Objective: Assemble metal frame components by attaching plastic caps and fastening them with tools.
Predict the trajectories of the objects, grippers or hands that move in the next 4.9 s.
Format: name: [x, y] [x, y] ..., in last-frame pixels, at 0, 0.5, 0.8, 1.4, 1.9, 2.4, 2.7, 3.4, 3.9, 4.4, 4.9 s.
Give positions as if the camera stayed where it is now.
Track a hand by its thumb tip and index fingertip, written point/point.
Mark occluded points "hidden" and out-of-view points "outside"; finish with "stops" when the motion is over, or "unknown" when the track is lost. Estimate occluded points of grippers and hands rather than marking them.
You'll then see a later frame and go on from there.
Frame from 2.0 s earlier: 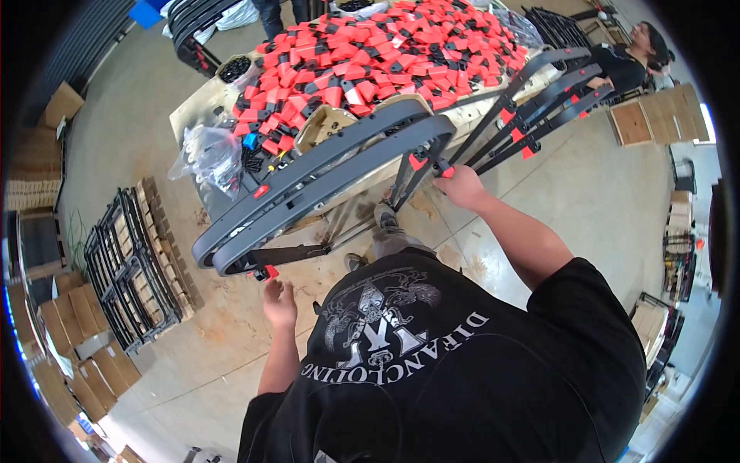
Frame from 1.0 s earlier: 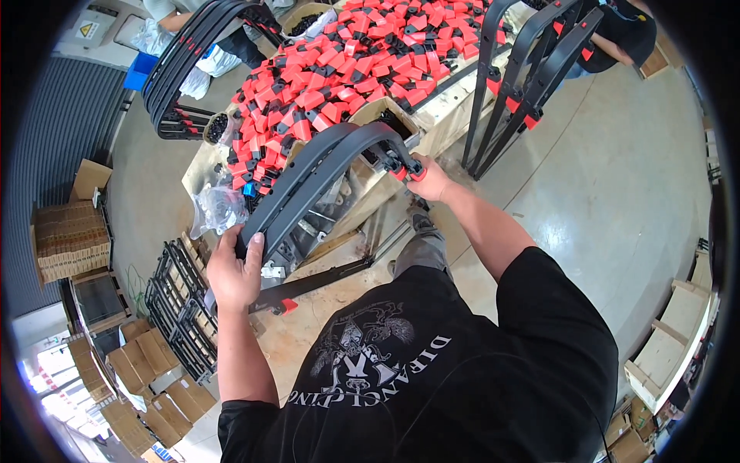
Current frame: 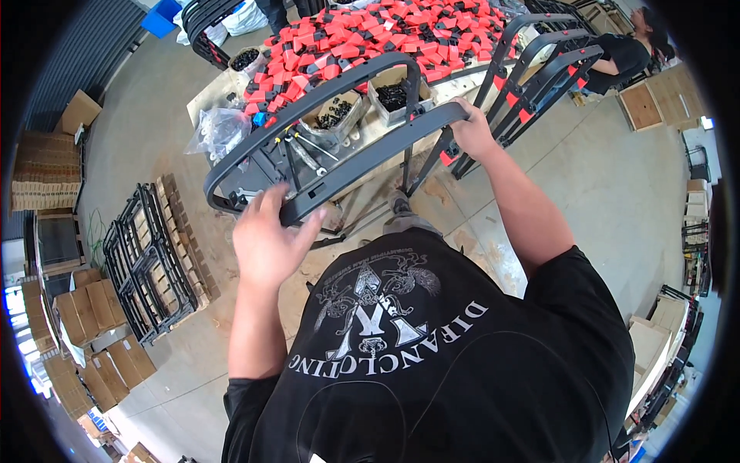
black metal frame with open slot: [368, 159] [324, 143] [328, 136] [322, 140] [317, 139] [305, 139] [309, 141] [351, 184] [384, 190] [533, 138] [578, 106]
black metal frame with red latch: [301, 108] [301, 108] [301, 108] [301, 108] [301, 108] [299, 104] [295, 111] [326, 145] [370, 148] [538, 90] [587, 75]
left hand: [312, 215]/[279, 190] [256, 208]/[236, 202] [259, 199]/[241, 191] [242, 206]/[228, 200] [260, 246]/[245, 245] [259, 242]/[243, 243] [282, 276]/[291, 278] [261, 242]/[278, 241] [284, 221]/[305, 223] [458, 158]/[469, 167] [522, 133]/[529, 143]
right hand: [445, 119]/[439, 111] [421, 104]/[416, 93] [424, 98]/[417, 87] [462, 188]/[470, 185] [473, 199]/[480, 201] [427, 120]/[416, 118] [431, 114]/[419, 120] [428, 134]/[427, 149] [479, 130]/[466, 139] [582, 120]/[579, 129] [600, 92]/[598, 105]

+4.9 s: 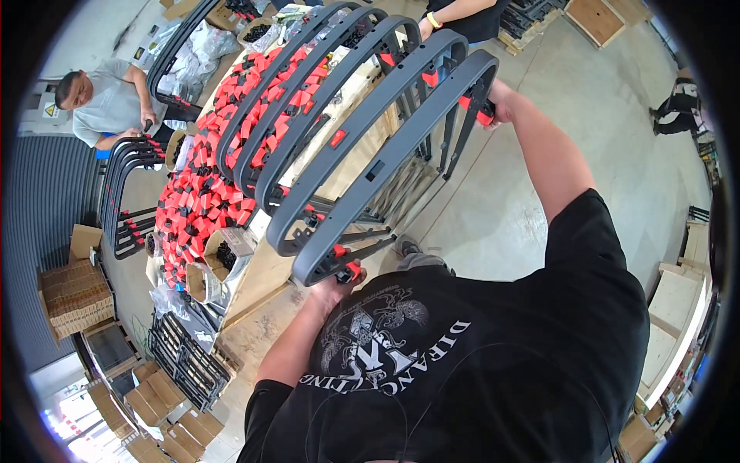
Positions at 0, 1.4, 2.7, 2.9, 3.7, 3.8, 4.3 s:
black metal frame with open slot: [391, 160] [392, 132] [386, 156] stops
left hand: [324, 248]/[341, 250] [334, 239]/[347, 238] [291, 348]/[298, 348] [288, 360]/[294, 357] [339, 392]/[347, 389] [344, 392]/[352, 390] [313, 391]/[319, 389]
right hand: [466, 73]/[467, 98] [470, 70]/[461, 83] [244, 290]/[246, 282] [202, 296]/[202, 290] [186, 297]/[187, 297] [186, 300]/[188, 300] [162, 325]/[152, 316]

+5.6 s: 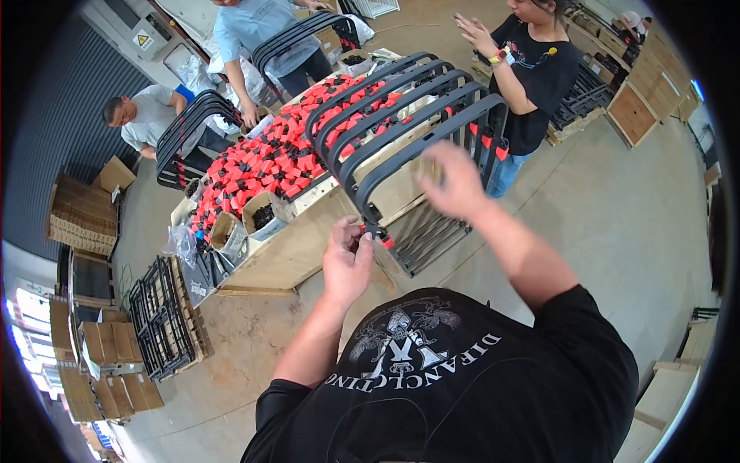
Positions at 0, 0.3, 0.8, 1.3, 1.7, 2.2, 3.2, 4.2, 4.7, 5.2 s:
black metal frame with open slot: [419, 145] [434, 140] [458, 155] [460, 157] [462, 158] [464, 161] [456, 155] [475, 148] [478, 150] [459, 153]
small red and black plastic latch: [358, 237] [401, 181] [446, 156] [442, 156] [448, 157] [456, 161] [448, 154] hidden hidden hidden
left hand: [370, 236]/[362, 223] [406, 186]/[399, 179] [451, 160]/[445, 153] [449, 162]/[449, 146] [450, 163]/[445, 155] [458, 166]/[453, 159] [450, 165]/[444, 147] [502, 155]/[477, 142] [506, 155]/[469, 141] [480, 120]/[470, 130]
right hand: [423, 178]/[427, 159] [451, 125]/[453, 120] [471, 145]/[473, 139] [472, 149]/[474, 140] [474, 150]/[476, 141] [476, 154]/[479, 143] [466, 140]/[471, 138] [493, 117]/[498, 120] [493, 120]/[498, 123] [490, 114]/[491, 118]

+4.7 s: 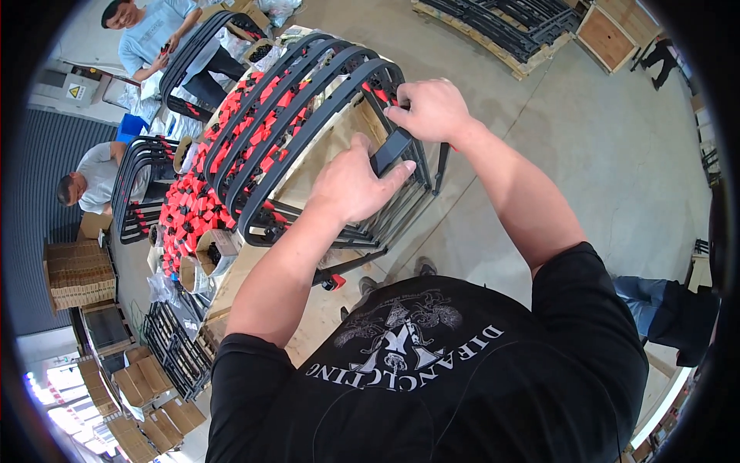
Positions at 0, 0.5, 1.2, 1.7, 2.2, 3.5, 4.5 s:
black metal frame with open slot: [382, 159] [364, 161] [355, 169] [354, 172] [416, 226] [305, 327] [191, 326]
small red and black plastic latch: hidden hidden [327, 194] [307, 190] [357, 249] hidden hidden
left hand: [408, 171]/[362, 157] [362, 133]/[362, 140] [321, 206]/[318, 198] [303, 206]/[301, 200] [349, 260]/[341, 248] [262, 360]/[254, 353] [179, 363]/[171, 358]
right hand: [393, 114]/[407, 110] [388, 105]/[396, 104] [388, 106]/[398, 103] [393, 107]/[402, 105] [446, 144]/[461, 142] [352, 283]/[369, 279] [195, 285]/[207, 286]

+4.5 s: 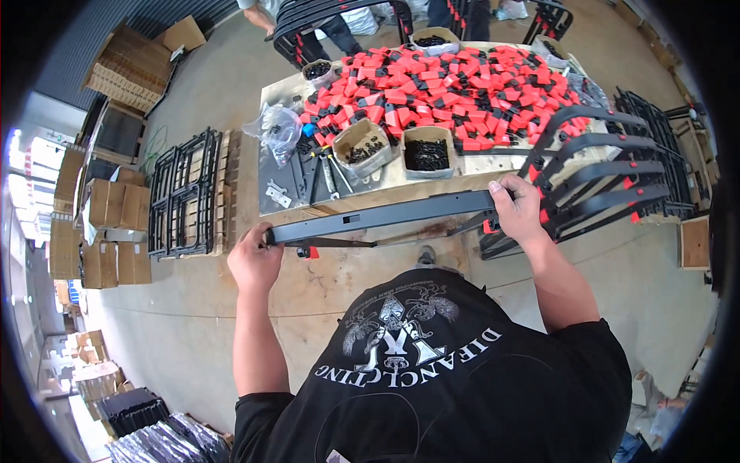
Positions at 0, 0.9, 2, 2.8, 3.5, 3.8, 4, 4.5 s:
black metal frame with open slot: [387, 215] [388, 142] stops
small red and black plastic latch: hidden hidden [279, 184] [293, 178] hidden hidden hidden hidden
flat metal wrench: hidden hidden [288, 185] [284, 184] [264, 120] [334, 111] [331, 121] [336, 122]
left hand: [278, 243]/[270, 227] [267, 206]/[267, 199] [278, 195]/[280, 185] [277, 194]/[281, 185] [273, 130]/[274, 128] [332, 118]/[332, 122] [334, 124]/[330, 126] [337, 130]/[335, 122]
right hand: [491, 185]/[500, 200] [514, 144]/[516, 139] [434, 293]/[443, 292] [424, 283]/[433, 283] [415, 285]/[425, 284] [435, 268]/[443, 269] [450, 277]/[457, 281] [427, 254]/[435, 255]

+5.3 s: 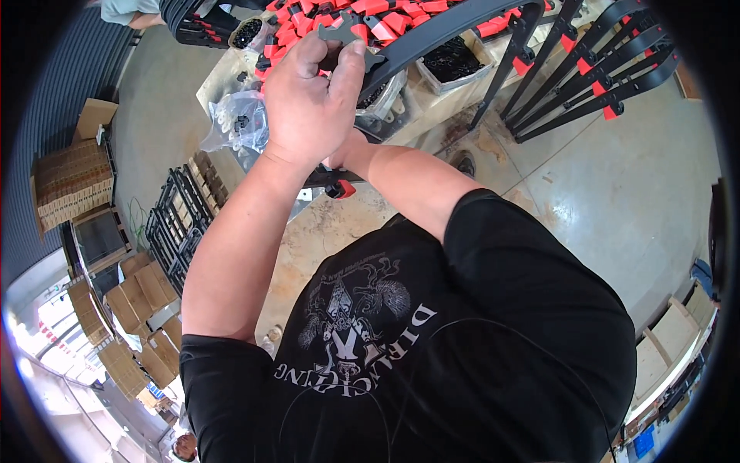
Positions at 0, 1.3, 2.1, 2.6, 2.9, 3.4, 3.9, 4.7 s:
black metal frame with open slot: [410, 46] [410, 46] [410, 46] [410, 46] [410, 46] [410, 46] [410, 46] [431, 89]
flat metal wrench: [343, 32] [352, 48] [358, 51] [356, 46] [356, 49] [358, 44] [310, 39] [224, 86]
black metal bar: hidden [467, 160] hidden outside hidden outside outside [515, 51]
left hand: [357, 53]/[344, 59] [366, 58]/[357, 63] [365, 63]/[356, 65] [367, 61]/[360, 62] [364, 63]/[356, 66] [370, 60]/[361, 65] [329, 54]/[335, 54] [236, 101]/[240, 89]
right hand: [316, 153]/[320, 148] [492, 178]/[482, 160] outside [460, 8]/outside outside outside [515, 5]/outside [528, 89]/[522, 61]

